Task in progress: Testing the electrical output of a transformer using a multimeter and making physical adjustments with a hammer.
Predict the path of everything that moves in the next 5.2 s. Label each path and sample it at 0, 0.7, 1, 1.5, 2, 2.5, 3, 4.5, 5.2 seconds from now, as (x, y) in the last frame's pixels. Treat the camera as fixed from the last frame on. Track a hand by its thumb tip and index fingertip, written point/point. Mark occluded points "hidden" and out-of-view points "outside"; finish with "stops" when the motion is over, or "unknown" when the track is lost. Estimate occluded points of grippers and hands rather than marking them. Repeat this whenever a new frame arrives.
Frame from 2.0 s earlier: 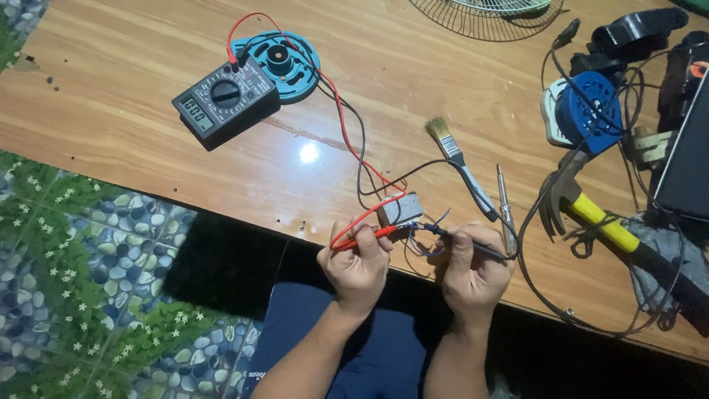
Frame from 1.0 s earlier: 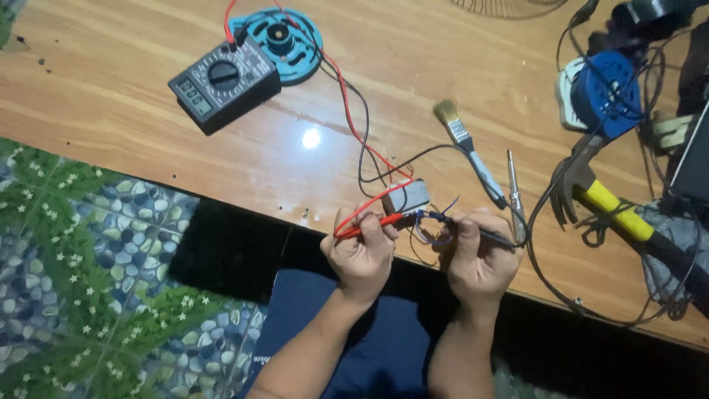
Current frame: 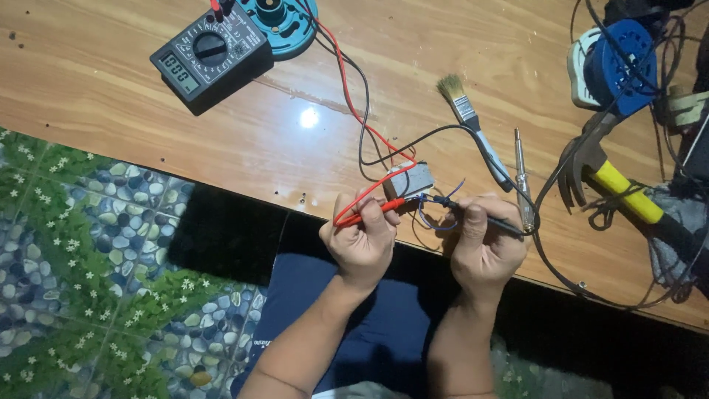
red multimeter probe: (372, 212) (372, 212) (373, 212) (371, 213) (367, 216) (363, 219) (363, 216) (371, 185) (364, 181)
black multimeter probe: (479, 215) (479, 216) (477, 215) (476, 216) (478, 213) (477, 213) (476, 213) (489, 229) (486, 238)
left hand: (372, 188)/(391, 209) (370, 188)/(390, 208) (369, 189)/(390, 207) (368, 187)/(388, 205) (362, 193)/(383, 206) (357, 201)/(375, 203) (355, 196)/(375, 203) (366, 161)/(391, 196) (352, 159)/(374, 184)
right hand: (473, 201)/(459, 205) (473, 202)/(460, 203) (469, 201)/(458, 202) (468, 201)/(457, 204) (481, 202)/(467, 203) (477, 200)/(463, 199) (473, 199)/(460, 198) (482, 214)/(467, 218) (481, 221)/(466, 230)

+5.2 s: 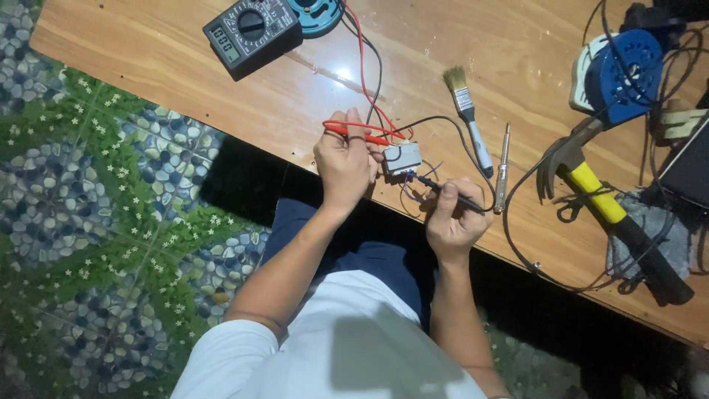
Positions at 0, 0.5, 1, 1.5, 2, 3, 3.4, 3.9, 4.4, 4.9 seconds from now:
red multimeter probe: (358, 134) (362, 135) (355, 138) (345, 134) (326, 127) (314, 130) (314, 134) (366, 144) (388, 155) (390, 157)
black multimeter probe: (452, 194) (450, 194) (447, 196) (468, 189) hidden hidden hidden (506, 167) (496, 190) (481, 194)
small transformer: (402, 157) (402, 157) (402, 157) (402, 157) (402, 157) (427, 168) (419, 157) (432, 162) stops
left hand: (349, 113)/(366, 137) (357, 113)/(374, 137) (352, 115)/(368, 139) (337, 113)/(353, 137) (313, 109)/(332, 128) (302, 116)/(318, 128) (302, 115)/(320, 130) (360, 125)/(373, 142) (383, 135)/(395, 155) (386, 139)/(398, 159)
right hand: (450, 179)/(438, 186) (443, 180)/(432, 187) (446, 182)/(433, 187) (484, 178)/(459, 182) (379, 158)/(423, 133) (425, 192)/(433, 147) (421, 174)/(426, 136) (528, 170)/(489, 165) (490, 177)/(487, 173) (467, 178)/(467, 183)

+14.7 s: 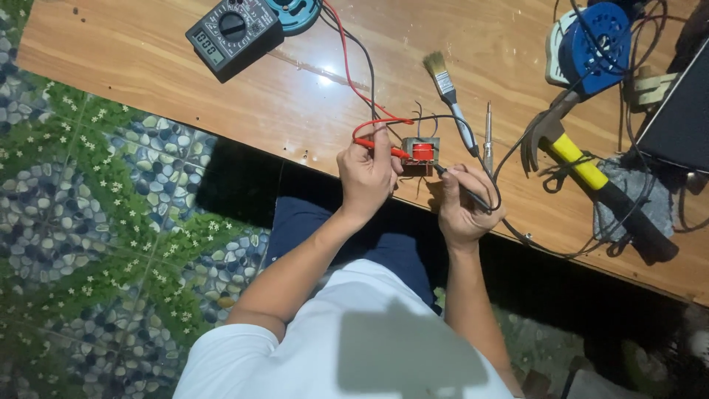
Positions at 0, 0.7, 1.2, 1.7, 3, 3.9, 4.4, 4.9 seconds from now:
red multimeter probe: (383, 149) (384, 150) (385, 149) (384, 150) (373, 140) (362, 120) (334, 120) (328, 131)
black multimeter probe: (463, 187) (465, 190) (467, 187) (469, 185) (499, 156) (375, 72) (376, 38) (376, 38)
left hand: (383, 127)/(395, 150) (384, 127)/(396, 149) (385, 128)/(397, 149) (381, 122)/(395, 143) (363, 122)/(375, 140) (343, 117)/(319, 101) (314, 112)/(242, 85) (260, 133)/(175, 80)
right hand: (444, 170)/(451, 173) (447, 171)/(453, 174) (451, 169)/(455, 172) (455, 168)/(458, 171) (503, 141)/(473, 148) (363, 90)/(362, 62) (394, 79)/(390, 24) (251, 45)/(216, 17)

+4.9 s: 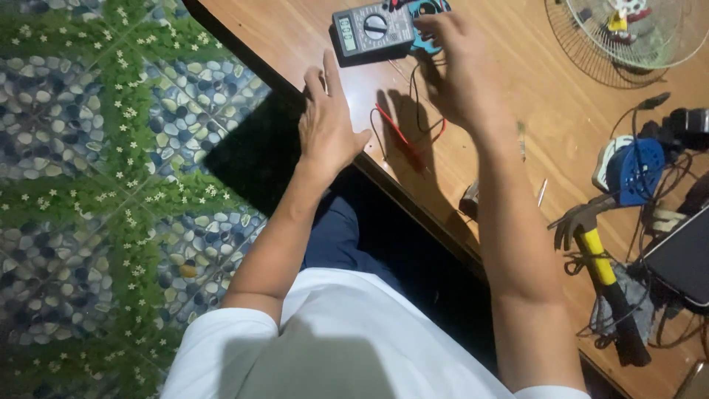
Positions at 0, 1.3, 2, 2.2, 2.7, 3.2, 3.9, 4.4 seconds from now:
small transformer: (471, 201) (471, 201) (474, 204) (484, 220) (441, 257) (431, 251) (426, 256) (426, 254)
yellow and black claw hammer: (600, 264) (600, 264) (600, 264) (600, 264) (600, 264) (618, 274) (683, 270) (678, 276)
left hand: (361, 129)/(323, 51) (371, 85)/(350, 3) (461, 226)/(455, 226) (421, 186)/(440, 207) (463, 212)/(474, 240) (444, 207)/(466, 253) (438, 217)/(463, 259) (437, 214)/(460, 254)
right hand: (422, 57)/(419, 23) (420, 60)/(415, 12) (479, 216)/(504, 190) (496, 223)/(518, 205) (473, 271)/(488, 247) (588, 265)/(620, 258) (690, 272)/(694, 259) (697, 269)/(688, 272)

